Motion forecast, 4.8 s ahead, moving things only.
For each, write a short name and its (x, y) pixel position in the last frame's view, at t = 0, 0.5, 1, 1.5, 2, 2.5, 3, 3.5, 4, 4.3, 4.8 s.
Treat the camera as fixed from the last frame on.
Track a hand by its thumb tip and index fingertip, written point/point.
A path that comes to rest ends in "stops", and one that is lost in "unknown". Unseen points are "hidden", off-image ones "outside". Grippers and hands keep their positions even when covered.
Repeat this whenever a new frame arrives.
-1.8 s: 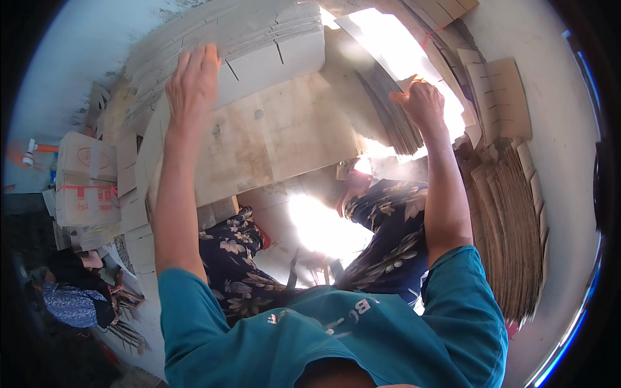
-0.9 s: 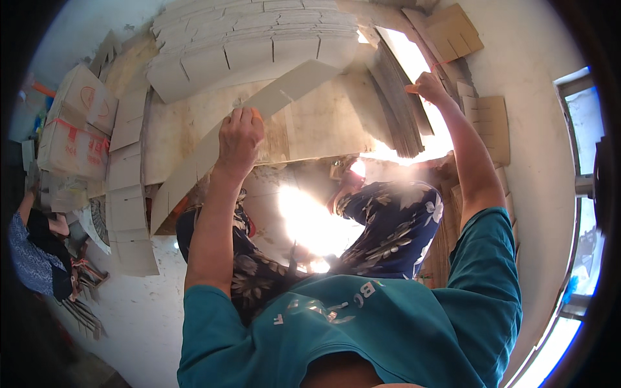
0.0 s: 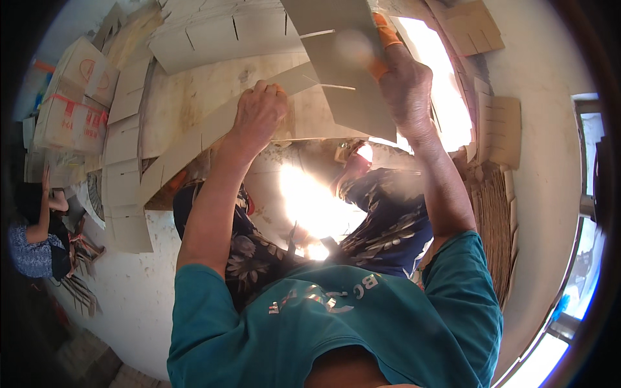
long slotted cardboard strip: (225, 118) (232, 130) (236, 135) (257, 129) (304, 99) (303, 98) (297, 108) (297, 112) (299, 113) (299, 115) (297, 123)
short slotted cardboard strip: (338, 44) (321, 47) (312, 49) (336, 29) (385, 22) (380, 23) (376, 38) (376, 37) (374, 40) (379, 39) (374, 44)
long slotted cardboard strip: hidden hidden hidden hidden outside (255, 36) (274, 37) (301, 82) (304, 78) (304, 77) (300, 84)
long slotted cardboard strip: hidden hidden hidden hidden hidden hidden hidden outside (259, 26) (257, 24) (252, 31)
left hand: (273, 105)/(277, 98) (281, 111)/(285, 104) (289, 116)/(293, 108) (318, 119)/(316, 96) (299, 27)/(298, 10) (300, 24)/(306, 17) (329, 32)/(339, 29) (306, 17)/outside (295, 19)/(302, 8) (299, 15)/(303, 7) (301, 11)/(309, 8)
right hand: (361, 56)/(379, 19) (337, 67)/(349, 23) (344, 103)/(340, 54) (359, 100)/(365, 54) (382, 86)/(406, 44) (382, 83)/(401, 40) (380, 92)/(391, 48) (379, 102)/(393, 60) (380, 104)/(389, 61) (386, 108)/(394, 62) (386, 114)/(391, 66)

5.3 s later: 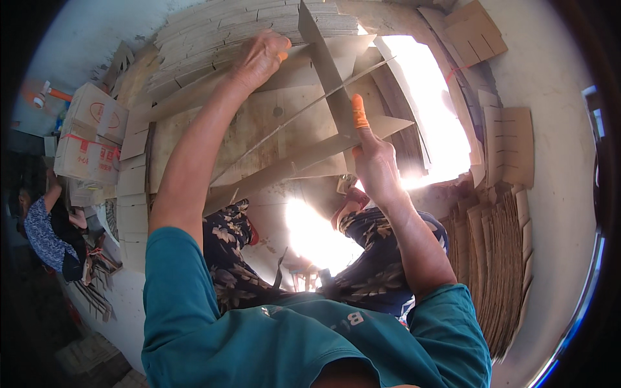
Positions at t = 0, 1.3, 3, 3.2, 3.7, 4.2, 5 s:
long slotted cardboard strip: (270, 175) (275, 177) (273, 172) (269, 172) (259, 175) (234, 184) (234, 184)
short slotted cardboard strip: (333, 87) (335, 112) stops
long slotted cardboard strip: (260, 143) (258, 152) (223, 146) stops
long slotted cardboard strip: (233, 80) (240, 113) (222, 120) (222, 120) (222, 120) (204, 130) (201, 124)
short slotted cardboard strip: hidden (430, 104) (394, 83) (330, 98) (294, 105) (296, 111) (288, 110)
left hand: (279, 53)/(285, 46) (255, 119)/(250, 96) (255, 178)/(247, 156) (260, 173)/(256, 158) (260, 172)/(259, 162) (231, 129)/(220, 115) (222, 103)/(223, 105)
right hand: (366, 151)/(358, 103) (374, 143)/(351, 107) (435, 102)/(432, 65) (398, 119)/(391, 83) (358, 140)/(349, 104) (363, 139)/(351, 101) (357, 143)/(342, 108)

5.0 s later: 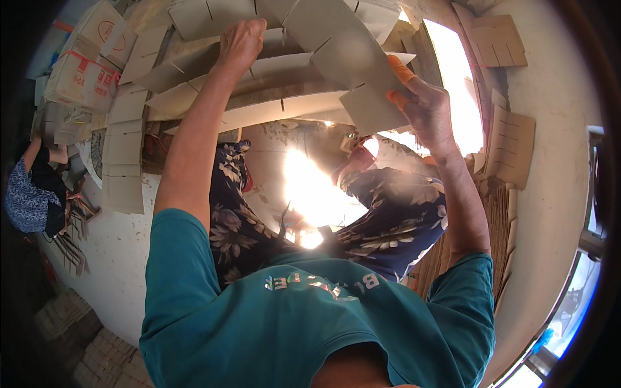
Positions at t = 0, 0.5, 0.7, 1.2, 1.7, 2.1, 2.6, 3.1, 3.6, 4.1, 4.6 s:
long slotted cardboard strip: (225, 50) (226, 50) (225, 50) (239, 45) stops
short slotted cardboard strip: (337, 48) (325, 55) (324, 54) (323, 71) stops
short slotted cardboard strip: hidden hidden hidden (456, 77) (456, 75) (454, 74) (460, 69) (330, 45) (273, 51) (262, 60) (263, 74)
left hand: (253, 33)/(254, 35) (255, 31)/(263, 26) (255, 30)/(261, 24) (256, 33)/(257, 16) (237, 102)/(230, 80) (232, 104)/(228, 88) (236, 109)/(227, 88) (232, 115)/(231, 104) (234, 114)/(234, 102) (235, 110)/(234, 100) (233, 109)/(234, 95)
right hand: (396, 97)/(391, 61) (372, 99)/(359, 77) (371, 99)/(358, 69) (385, 92)/(387, 71) (451, 121)/(460, 124) (454, 110)/(460, 116) (457, 108)/(459, 110) (388, 72)/(390, 41) (326, 80)/(326, 69) (303, 86)/(300, 77) (345, 81)/(351, 55)

